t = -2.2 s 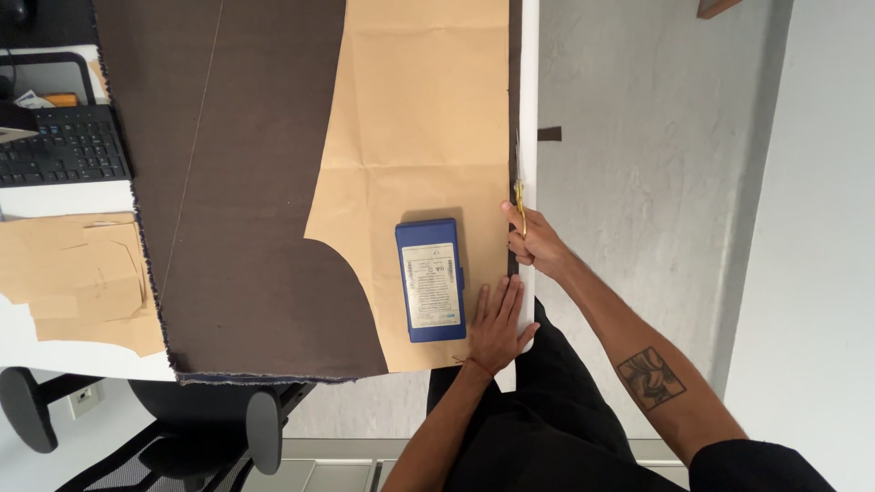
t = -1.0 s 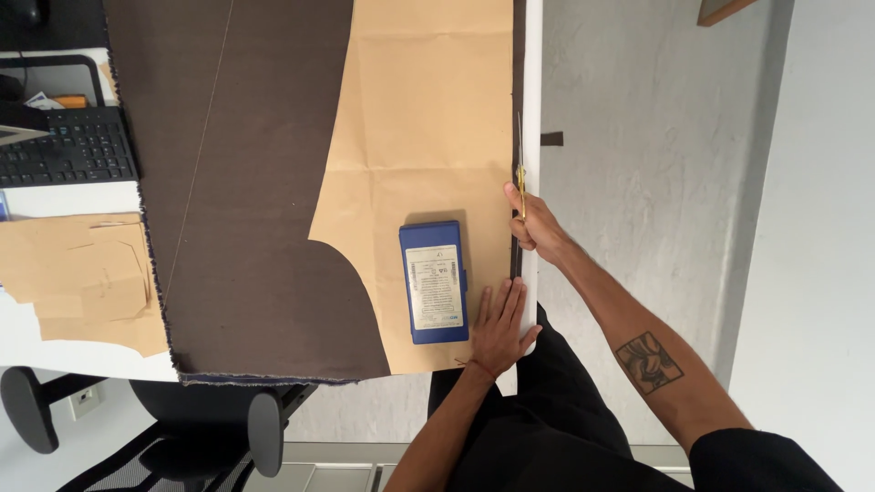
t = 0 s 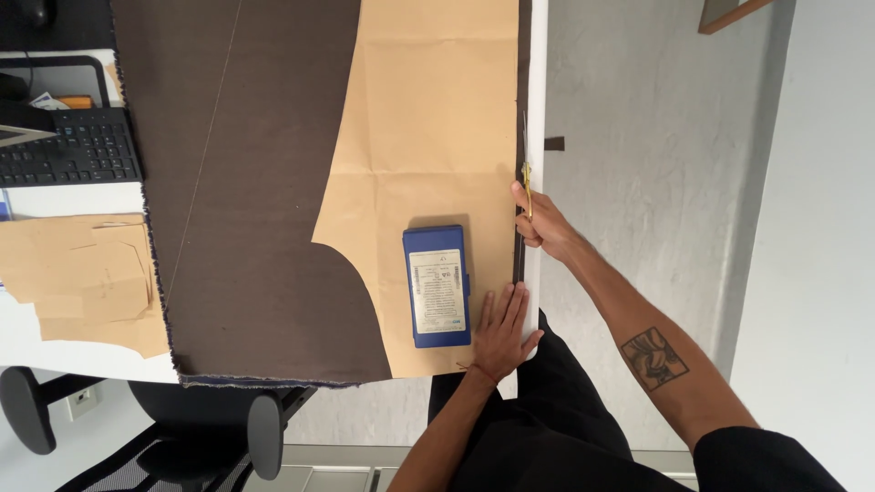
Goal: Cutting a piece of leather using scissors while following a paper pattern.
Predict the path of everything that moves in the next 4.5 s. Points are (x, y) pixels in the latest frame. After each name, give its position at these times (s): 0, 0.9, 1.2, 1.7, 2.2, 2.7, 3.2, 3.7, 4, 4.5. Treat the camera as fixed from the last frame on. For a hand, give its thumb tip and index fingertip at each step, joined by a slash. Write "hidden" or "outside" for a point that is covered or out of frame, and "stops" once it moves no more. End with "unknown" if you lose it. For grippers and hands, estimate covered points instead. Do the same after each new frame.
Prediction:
gold-handled scissors: (526, 168) (526, 148) (522, 143) (527, 135) (531, 120) (530, 107) (532, 92) (531, 96) (531, 83) (531, 70)
right hand: (514, 181)/(506, 206) (514, 154)/(515, 186) (511, 151)/(503, 185) (511, 149)/(510, 175) (514, 137)/(525, 164) (518, 122)/(523, 152) (522, 105)/(535, 138) (516, 109)/(530, 135) (516, 97)/(529, 127) (520, 84)/(531, 117)

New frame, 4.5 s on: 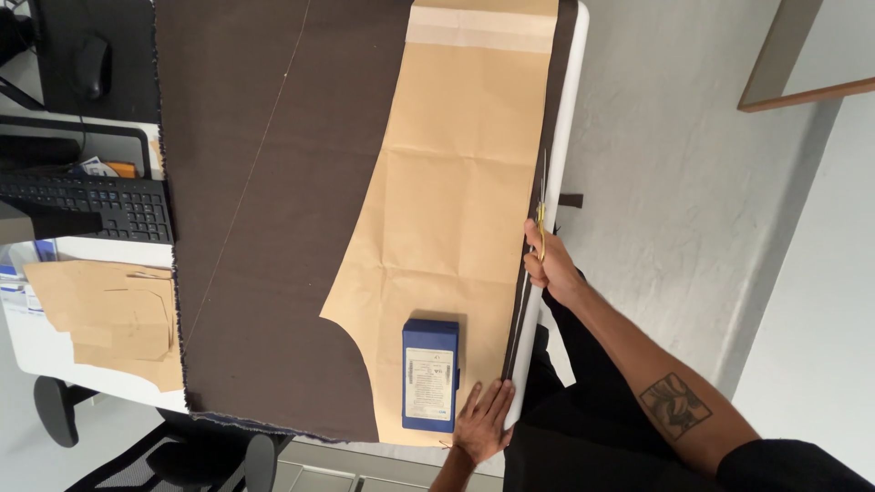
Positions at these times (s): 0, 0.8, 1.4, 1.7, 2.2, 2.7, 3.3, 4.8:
gold-handled scissors: (541, 208) (543, 196) (545, 185) (546, 179) (548, 172) (549, 158) (552, 142) (557, 121)
right hand: (529, 221)/(536, 249) (528, 208)/(534, 234) (527, 200)/(533, 223) (534, 190)/(532, 219) (531, 185)/(535, 211) (534, 169)/(544, 197) (540, 152)/(546, 186) (542, 130)/(558, 165)

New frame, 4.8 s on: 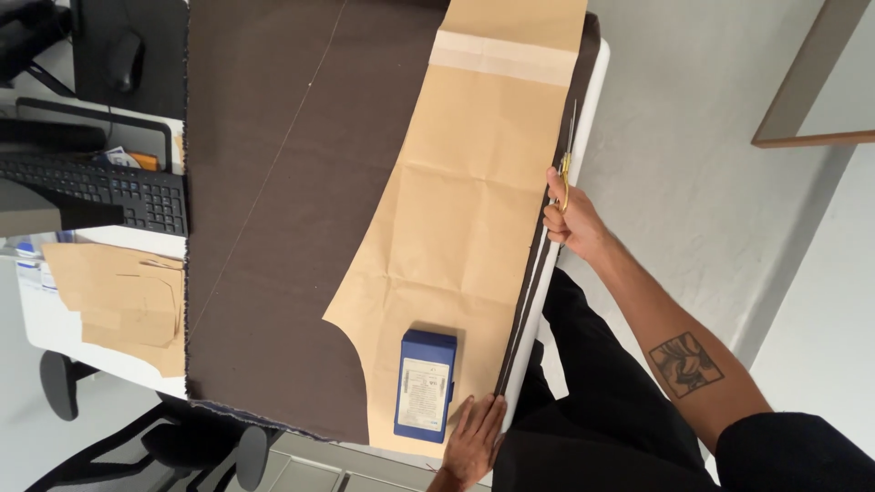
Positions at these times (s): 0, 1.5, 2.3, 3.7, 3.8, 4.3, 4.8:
gold-handled scissors: (567, 157) (570, 283) outside outside outside (363, 483) (364, 471)
right hand: (552, 165)/(564, 199) (573, 298)/(576, 322) outside outside outside outside (354, 488)/outside

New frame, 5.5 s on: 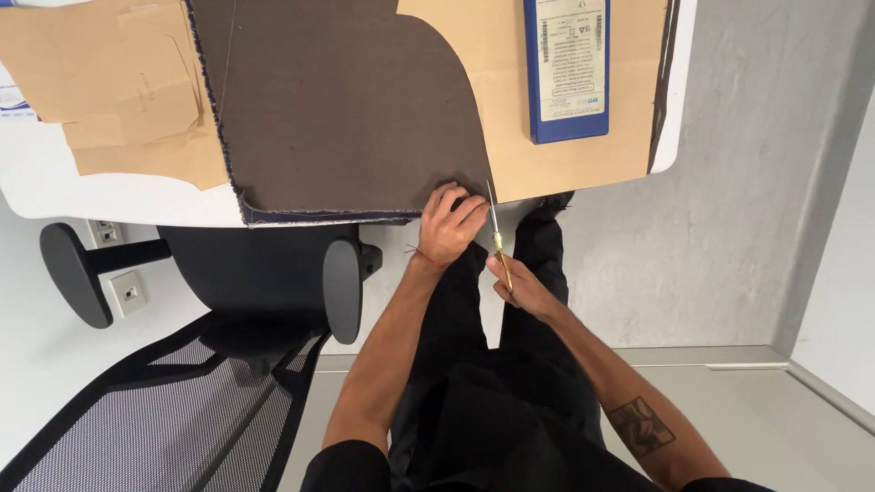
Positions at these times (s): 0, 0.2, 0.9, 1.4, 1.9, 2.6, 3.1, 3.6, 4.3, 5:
gold-handled scissors: (498, 239) (497, 238) (498, 236) (498, 228) (498, 227) (496, 213) (495, 210) (495, 204) (493, 191) (491, 188)
right hand: (491, 258)/(503, 277) (490, 257)/(504, 276) (487, 255)/(501, 273) (488, 249)/(500, 268) (490, 245)/(504, 264) (487, 234)/(495, 254) (487, 229)/(495, 248) (486, 223)/(492, 245) (485, 211)/(489, 234) (480, 205)/(477, 225)

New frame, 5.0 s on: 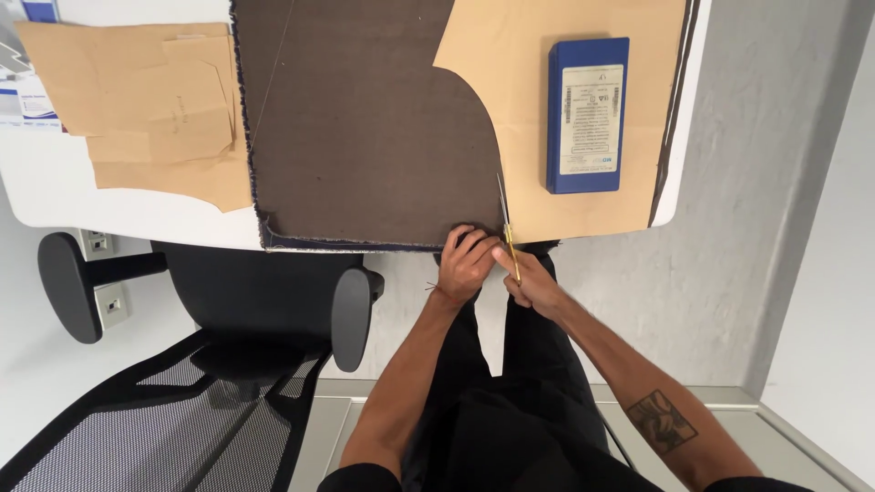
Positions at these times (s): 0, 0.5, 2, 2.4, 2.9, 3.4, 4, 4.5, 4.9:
gold-handled scissors: (509, 231) (509, 223) (507, 211) (507, 213) (507, 206) (506, 199) (505, 193) (504, 191) (501, 183)
right hand: (499, 246)/(492, 264) (502, 241)/(502, 264) (498, 229)/(504, 252) (497, 231)/(500, 251) (497, 225)/(500, 246) (499, 214)/(507, 239) (498, 208)/(502, 233) (496, 206)/(498, 226) (490, 201)/(497, 220)

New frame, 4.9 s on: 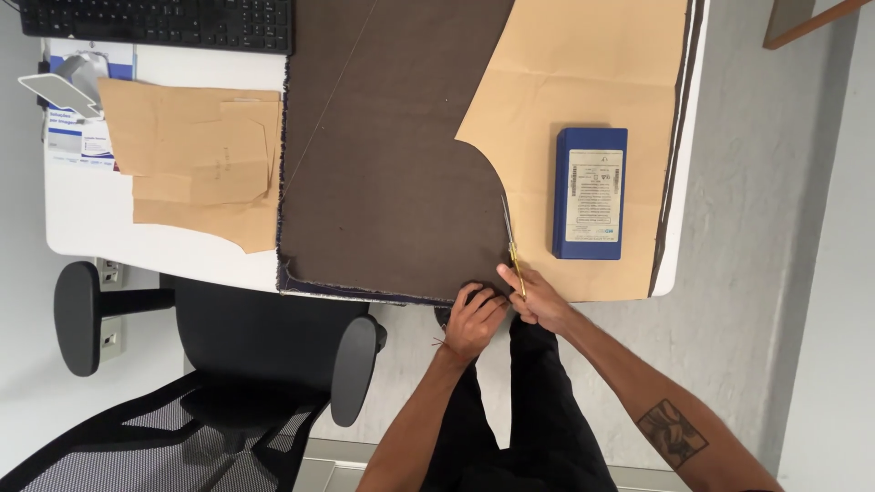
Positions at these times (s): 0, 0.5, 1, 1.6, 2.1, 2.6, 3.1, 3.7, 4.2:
gold-handled scissors: (513, 250) (514, 240) (514, 240) (512, 230) (514, 224) (510, 214) (517, 236) (629, 303) (634, 280)
blue box with white label: (591, 193) (591, 193) (591, 193) (591, 193) (591, 193) (591, 193) (591, 193) (595, 191) (613, 101)
left hand: (502, 309)/(503, 304) (501, 309)/(502, 304) (502, 308)/(502, 303) (500, 308)/(502, 303) (500, 308)/(502, 302) (500, 309)/(500, 302) (503, 309)/(502, 303) (582, 275)/(598, 231) (602, 178)/(619, 131)
right hand: (502, 266)/(507, 284) (504, 252)/(516, 275) (505, 253)/(508, 272) (502, 245)/(511, 264) (506, 239)/(525, 256) (504, 228)/(526, 248) (514, 252)/(530, 274) (616, 332)/(624, 283) (627, 316)/(636, 285)

